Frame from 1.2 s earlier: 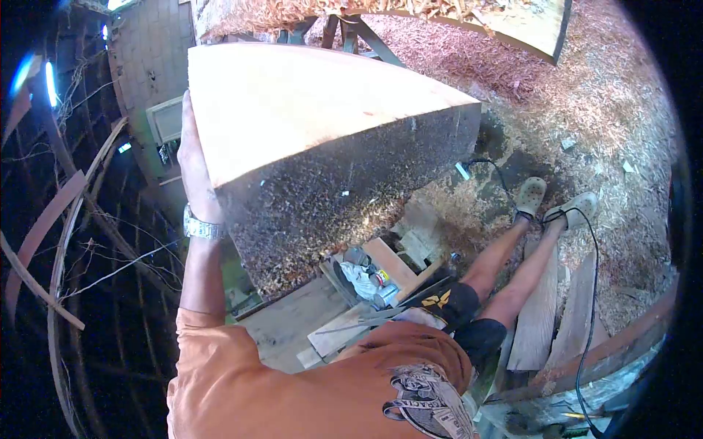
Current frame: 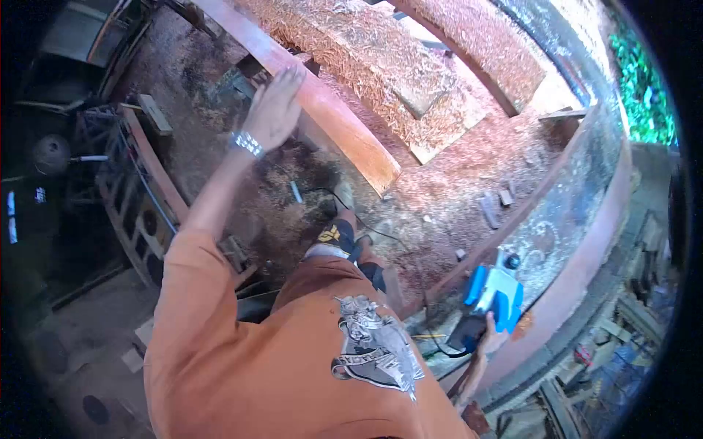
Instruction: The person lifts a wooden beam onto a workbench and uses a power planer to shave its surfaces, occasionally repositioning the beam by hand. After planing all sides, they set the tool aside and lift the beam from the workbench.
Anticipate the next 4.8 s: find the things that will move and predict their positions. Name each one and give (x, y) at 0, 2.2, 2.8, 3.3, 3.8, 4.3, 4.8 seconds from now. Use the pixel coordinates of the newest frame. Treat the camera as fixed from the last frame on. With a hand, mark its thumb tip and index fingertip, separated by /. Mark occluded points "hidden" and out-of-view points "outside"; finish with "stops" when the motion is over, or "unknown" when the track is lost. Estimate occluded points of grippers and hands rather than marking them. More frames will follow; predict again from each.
blue and grey electric planer: (494, 296) (255, 92) (214, 27) (227, 29) (306, 160) (229, 45) (220, 3)
left hand: (296, 97)/(290, 65) (243, 31)/(225, 18) (217, 29)/(218, 22) (205, 50)/(209, 50) (251, 33)/(241, 34) (243, 34)/(243, 37) (276, 123)/(287, 131)
right hand: (490, 314)/(496, 302) (342, 168)/(360, 158) (227, 43)/(248, 49) (221, 35)/(251, 31) (402, 260)/(419, 247) (270, 90)/(292, 87) (192, 8)/(222, 3)

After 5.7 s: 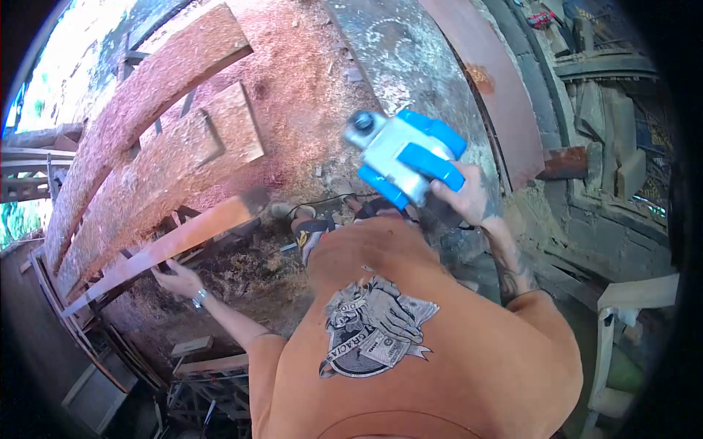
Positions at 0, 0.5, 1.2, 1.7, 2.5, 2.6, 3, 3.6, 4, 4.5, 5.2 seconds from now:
blue and grey electric planer: (409, 156) (414, 118) (393, 165) (393, 165) (393, 165) (393, 165) (382, 156) (213, 374) (180, 395) (118, 347) (78, 320)
left hand: (169, 258)/(155, 264) (172, 233)/(161, 234) (154, 246)/(148, 246) (164, 241)/(154, 238) (173, 235)/(167, 226) (173, 234)/(168, 225) (180, 251)/(168, 247) (203, 376)/(196, 370) (193, 410)/(190, 403) (136, 366)/(136, 365) (130, 347)/(133, 348)
right hand: (431, 184)/(433, 177) (445, 144)/(444, 146) (347, 201)/(348, 204) (332, 209)/(335, 211) (332, 181)/(337, 179) (342, 174)/(347, 170) (351, 202)/(355, 184) (232, 385)/(222, 379) (188, 400)/(182, 401) (122, 362)/(118, 354) (74, 330)/(77, 330)

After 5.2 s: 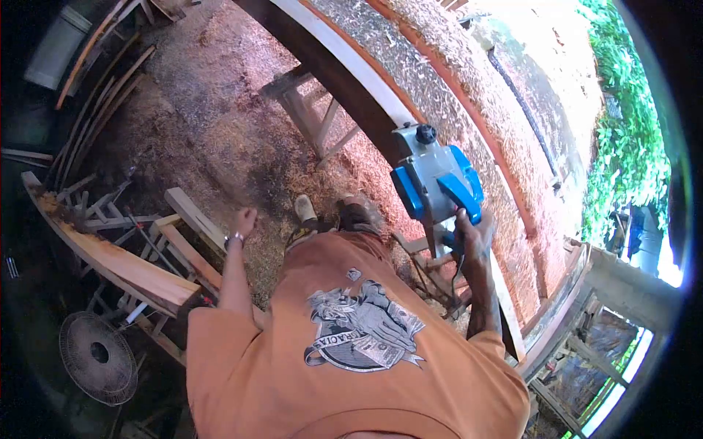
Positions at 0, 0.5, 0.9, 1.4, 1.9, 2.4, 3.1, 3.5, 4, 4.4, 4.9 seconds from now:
blue and grey electric planer: (435, 181) (409, 117) (353, 50) outside (444, 183) (438, 181) (299, 1) outside (354, 64) (366, 70) outside
left hand: (255, 209)/(256, 217) (270, 133)/(267, 134) (266, 79)/(259, 88) (265, 77)/(262, 93) (263, 83)/(257, 94) (262, 84)/(252, 94) (267, 89)/(265, 97) stops
right hand: (460, 210)/(459, 221) (428, 132)/(431, 139) (360, 53)/(368, 54) outside (467, 191)/(467, 187) (471, 185)/(470, 181) outside/(308, 5) outside (360, 64)/(368, 70) (375, 69)/(385, 79) outside

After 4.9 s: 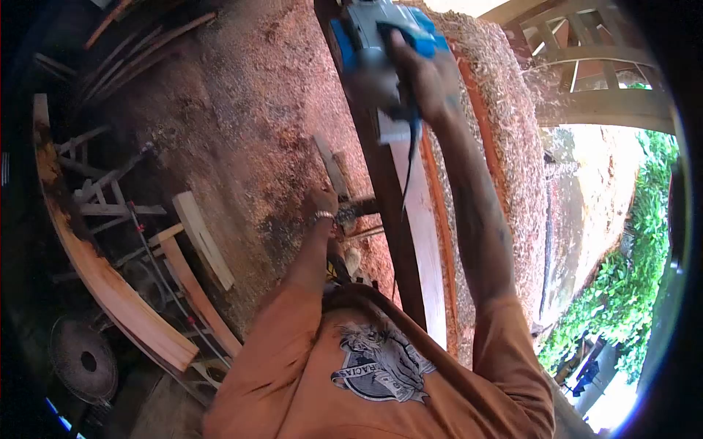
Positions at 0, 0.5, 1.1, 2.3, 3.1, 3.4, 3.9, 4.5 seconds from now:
blue and grey electric planer: (382, 42) (431, 170) (434, 406) (441, 185) (384, 3) (465, 265) outside outside
left hand: (326, 184)/(318, 186) (325, 183)/(321, 187) (321, 177)/(311, 182) (324, 182)/(316, 188) (328, 186)/(326, 193) (322, 186)/(321, 189) (411, 331)/(416, 325) (393, 405)/(397, 404)
right hand: (394, 40)/(400, 62) (435, 206)/(435, 202) (436, 430)/(440, 424) (448, 237)/(450, 231) (373, 1)/(378, 7) (460, 320)/(463, 297) outside outside

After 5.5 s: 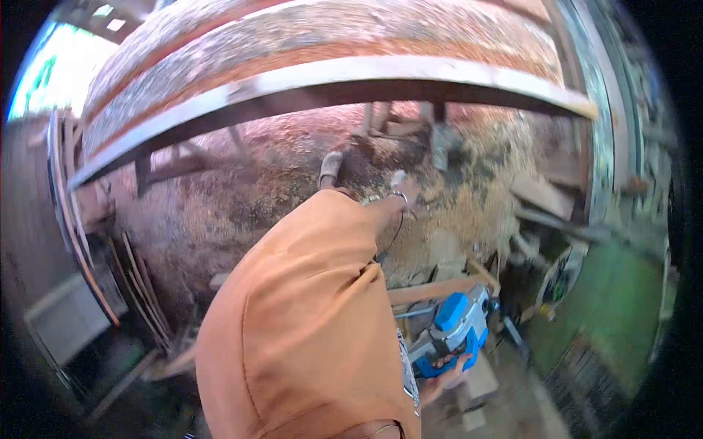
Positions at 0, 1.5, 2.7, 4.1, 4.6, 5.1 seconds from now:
blue and grey electric planer: (456, 329) (182, 114) (210, 55) stops
white power strip: hidden hidden (226, 162) (392, 174) (378, 166) (365, 175)
left hand: (415, 201)/(417, 188) (99, 167)/(99, 170) (94, 167)/(105, 168) (387, 169)/(384, 167) (379, 171)/(377, 169) (364, 179)/(367, 176)
right hand: (471, 354)/(456, 354) (131, 128)/(149, 113) (220, 88)/(244, 71) (382, 183)/(387, 181) (374, 183)/(377, 183) (366, 199)/(369, 198)

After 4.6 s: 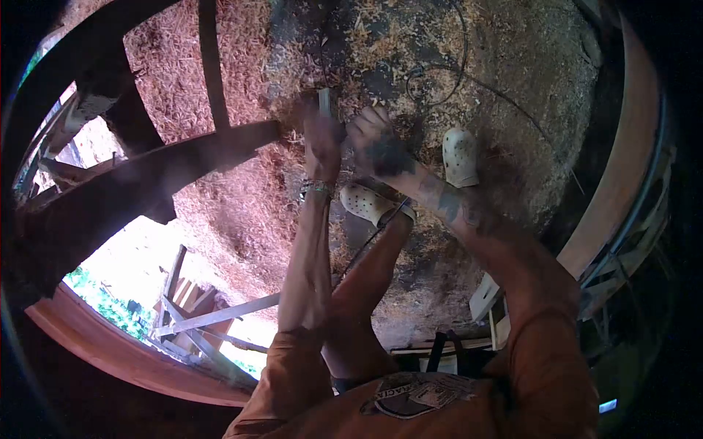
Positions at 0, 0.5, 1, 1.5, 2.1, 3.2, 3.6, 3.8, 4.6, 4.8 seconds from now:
blue and grey electric planer: (177, 413) (177, 413) (177, 413) (177, 413) outside outside outside outside (297, 438) (301, 437)
white power strip: (325, 106) (359, 115) (359, 115) (359, 115) hidden hidden hidden hidden hidden hidden
left hand: (327, 118)/(326, 117) (349, 158)/(344, 147) (343, 431)/(357, 424) (350, 414)/(358, 411) outside outside/(277, 436) outside/(292, 438) (290, 438)/(305, 436) (325, 403)/(329, 398) (325, 401)/(327, 396)
right hand: (357, 143)/(357, 134) (407, 149)/(407, 138) (616, 334)/(620, 331) outside outside outside outside outside outside outside

